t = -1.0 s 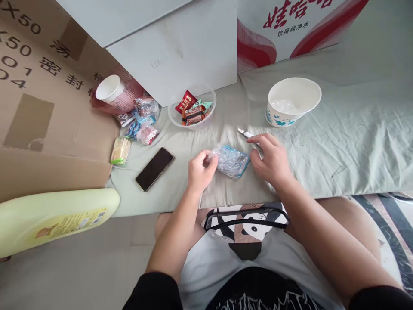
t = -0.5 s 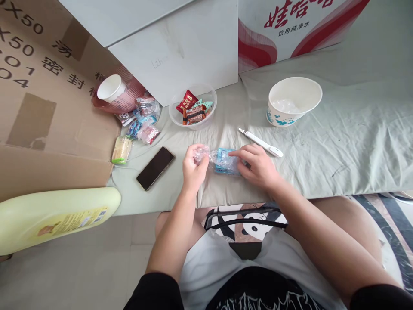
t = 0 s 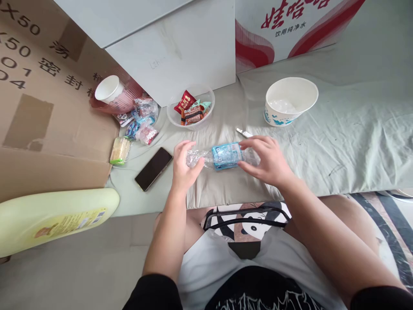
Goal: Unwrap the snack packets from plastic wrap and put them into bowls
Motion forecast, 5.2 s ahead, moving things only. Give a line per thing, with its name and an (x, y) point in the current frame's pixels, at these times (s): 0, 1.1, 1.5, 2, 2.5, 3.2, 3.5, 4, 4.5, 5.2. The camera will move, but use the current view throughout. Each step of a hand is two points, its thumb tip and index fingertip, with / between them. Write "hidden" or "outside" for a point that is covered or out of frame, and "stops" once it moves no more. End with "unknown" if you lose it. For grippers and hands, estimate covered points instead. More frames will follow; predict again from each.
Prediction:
clear plastic wrap: (218, 158) (221, 178) (217, 174) (212, 166) (222, 167) (224, 169) (219, 169) (237, 161) (236, 159) (232, 160)
stack of blue snack packets: (226, 156) (227, 160) (227, 160) (226, 162) (257, 155) (192, 105) stops
right hand: (245, 156)/(241, 151) (250, 162)/(256, 171) (239, 163)/(232, 151) (228, 176)/(220, 156) (256, 152)/(253, 144) (231, 132)/(231, 122) (244, 197)/(238, 178) (261, 183)/(258, 175) (271, 177)/(269, 179) (277, 168)/(271, 172)

